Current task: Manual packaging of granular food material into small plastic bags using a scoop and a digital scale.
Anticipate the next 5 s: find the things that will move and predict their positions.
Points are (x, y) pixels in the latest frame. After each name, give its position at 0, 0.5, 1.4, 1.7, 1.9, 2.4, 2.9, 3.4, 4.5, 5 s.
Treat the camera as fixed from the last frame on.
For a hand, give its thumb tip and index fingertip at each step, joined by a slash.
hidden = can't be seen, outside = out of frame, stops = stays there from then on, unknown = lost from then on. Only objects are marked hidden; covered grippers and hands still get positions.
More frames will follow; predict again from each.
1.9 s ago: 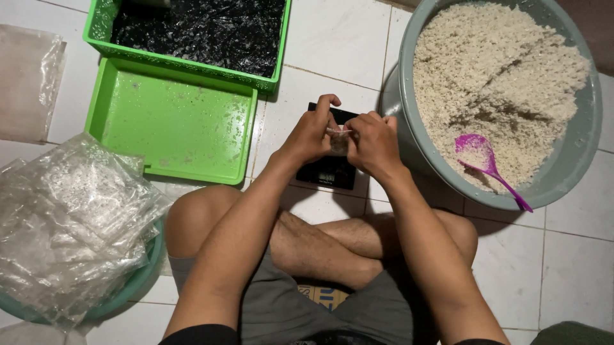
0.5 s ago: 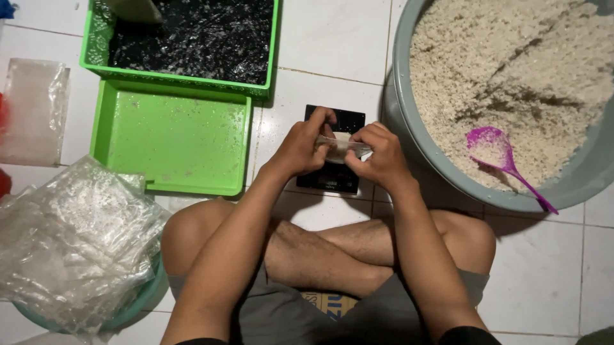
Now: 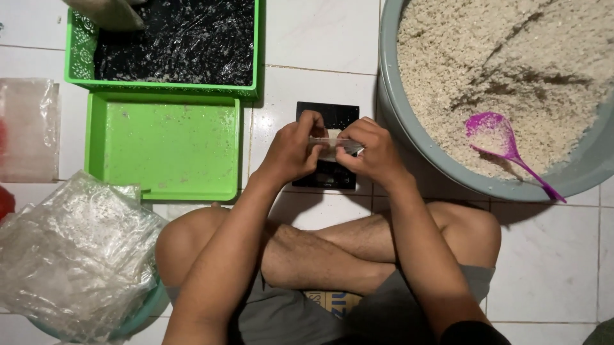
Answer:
left hand: (317, 147)/(320, 127) (315, 140)/(313, 127) (315, 143)/(321, 129) (315, 145)/(322, 129) (315, 145)/(321, 123) (310, 140)/(317, 118) (316, 140)/(318, 119) (315, 139)/(319, 121) (308, 150)/(321, 91) (314, 155)/(320, 105)
right hand: (339, 145)/(342, 141) (354, 142)/(366, 114) (337, 141)/(351, 115) (339, 141)/(355, 118) (339, 141)/(353, 121) (355, 140)/(365, 123) (351, 143)/(362, 122) (345, 139)/(354, 128) (336, 145)/(339, 125) (343, 148)/(338, 128)

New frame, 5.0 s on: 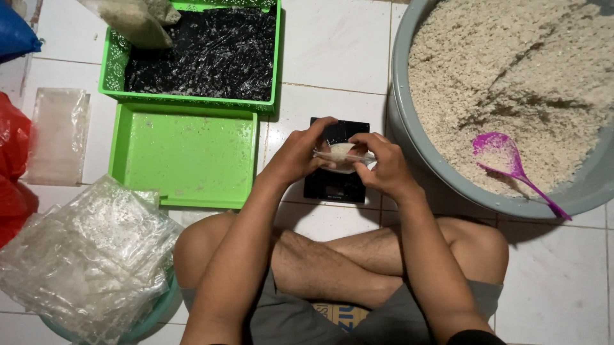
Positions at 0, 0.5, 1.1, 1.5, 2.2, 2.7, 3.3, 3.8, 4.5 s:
small clear plastic bag of grain: (341, 157) (340, 157) (342, 156) (342, 156) (345, 154) (348, 154) (345, 151) (344, 152) (385, 163)
left hand: (327, 168)/(334, 121) (327, 162)/(336, 131) (325, 156)/(336, 134) (326, 156)/(336, 131) (326, 152)/(332, 127) (323, 149)/(331, 122) (346, 142)/(322, 123) (336, 154)/(323, 127) (401, 191)/(369, 132)
right hand: (355, 162)/(351, 143) (358, 160)/(351, 140) (353, 160)/(354, 138) (355, 161)/(357, 143) (363, 158)/(371, 140) (368, 158)/(372, 146) (361, 153)/(360, 141) (359, 152)/(360, 144) (407, 173)/(420, 155)

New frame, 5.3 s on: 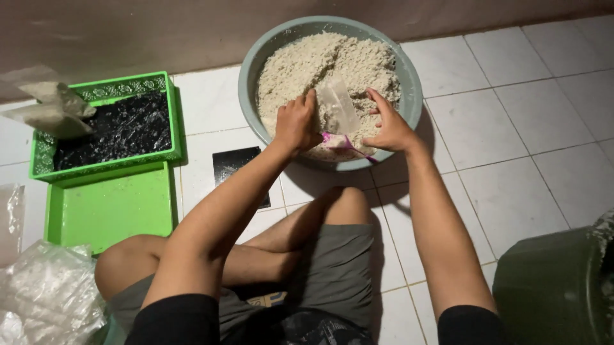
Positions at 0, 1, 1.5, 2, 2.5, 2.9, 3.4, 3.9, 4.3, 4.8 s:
small clear plastic bag of grain: (331, 110) (331, 122) (329, 127) (322, 121) (320, 108) (321, 108) (318, 111) (317, 108) (321, 113) (324, 112)
left hand: (316, 137)/(309, 92) (316, 151)/(317, 100) (316, 155)/(319, 105) (310, 150)/(309, 102) (312, 139)/(303, 92) (313, 140)/(304, 93) (313, 138)/(305, 98) (306, 140)/(298, 97) (309, 141)/(304, 97) (310, 138)/(305, 96)
right hand: (363, 143)/(369, 87) (373, 114)/(357, 75) (338, 105)/(332, 97) (359, 90)/(362, 94) (344, 120)/(339, 97) (334, 131)/(329, 112) (337, 128)/(341, 115) (360, 112)/(368, 120) (338, 114)/(339, 102) (348, 104)/(346, 109)

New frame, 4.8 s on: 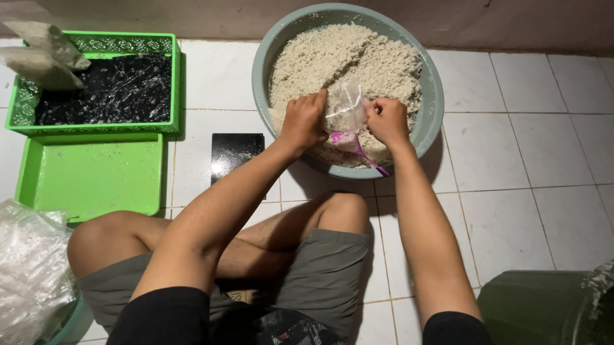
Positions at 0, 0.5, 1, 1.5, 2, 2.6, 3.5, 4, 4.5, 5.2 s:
small clear plastic bag of grain: (342, 111) (346, 122) (347, 122) (346, 119) (345, 119) (267, 134) (226, 166) (219, 163) (211, 166) (208, 168)
left hand: (323, 136)/(324, 91) (324, 143)/(332, 98) (327, 147)/(333, 100) (327, 146)/(330, 99) (327, 145)/(329, 99) (271, 158)/(248, 118) (207, 171)/(206, 162) (199, 165)/(201, 162) (196, 165)/(195, 161) (196, 165)/(198, 165)
right hand: (368, 105)/(365, 110) (352, 106)/(358, 97) (365, 98)/(362, 95) (383, 105)/(388, 109) (384, 106)/(386, 105) (378, 125)/(384, 100) (247, 158)/(244, 157) (250, 155)/(242, 154) (227, 167)/(213, 147) (217, 163)/(213, 156)

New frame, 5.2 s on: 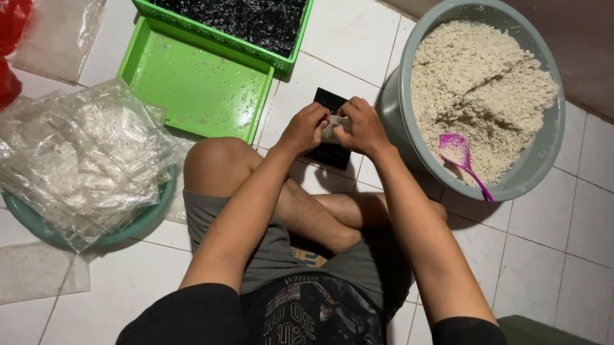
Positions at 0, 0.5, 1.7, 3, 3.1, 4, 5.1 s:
small clear plastic bag of grain: (333, 128) (333, 127) (335, 131) (338, 131) (338, 132) (343, 134) (347, 135)
left hand: (325, 121)/(327, 122) (327, 124)/(332, 109) (328, 129)/(337, 92) (328, 128)/(341, 106) (330, 130)/(343, 106) (332, 130)/(345, 108) (336, 133)/(341, 117)
right hand: (341, 127)/(341, 118) (340, 127)/(340, 118) (344, 131)/(346, 125) (350, 136)/(352, 129) (349, 134)/(351, 129) (359, 139)/(356, 112) (366, 141)/(368, 117)

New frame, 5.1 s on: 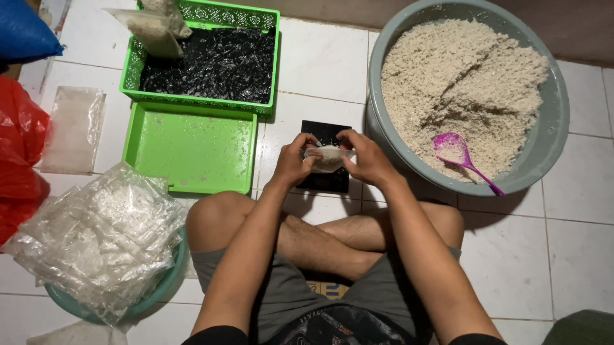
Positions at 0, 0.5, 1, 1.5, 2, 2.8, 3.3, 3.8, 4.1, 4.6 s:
left hand: (317, 158)/(317, 143) (318, 160)/(324, 147) (312, 156)/(315, 152) (317, 157)/(318, 155) (327, 162)/(331, 146) (327, 160)/(332, 150) stops
right hand: (345, 160)/(340, 138) (354, 159)/(351, 156) (355, 158)/(357, 140) (353, 157)/(353, 144) (348, 156)/(352, 145) (345, 159)/(348, 143) (344, 160)/(347, 144) (343, 159)/(346, 144) (344, 158)/(348, 145) (349, 158)/(354, 142)

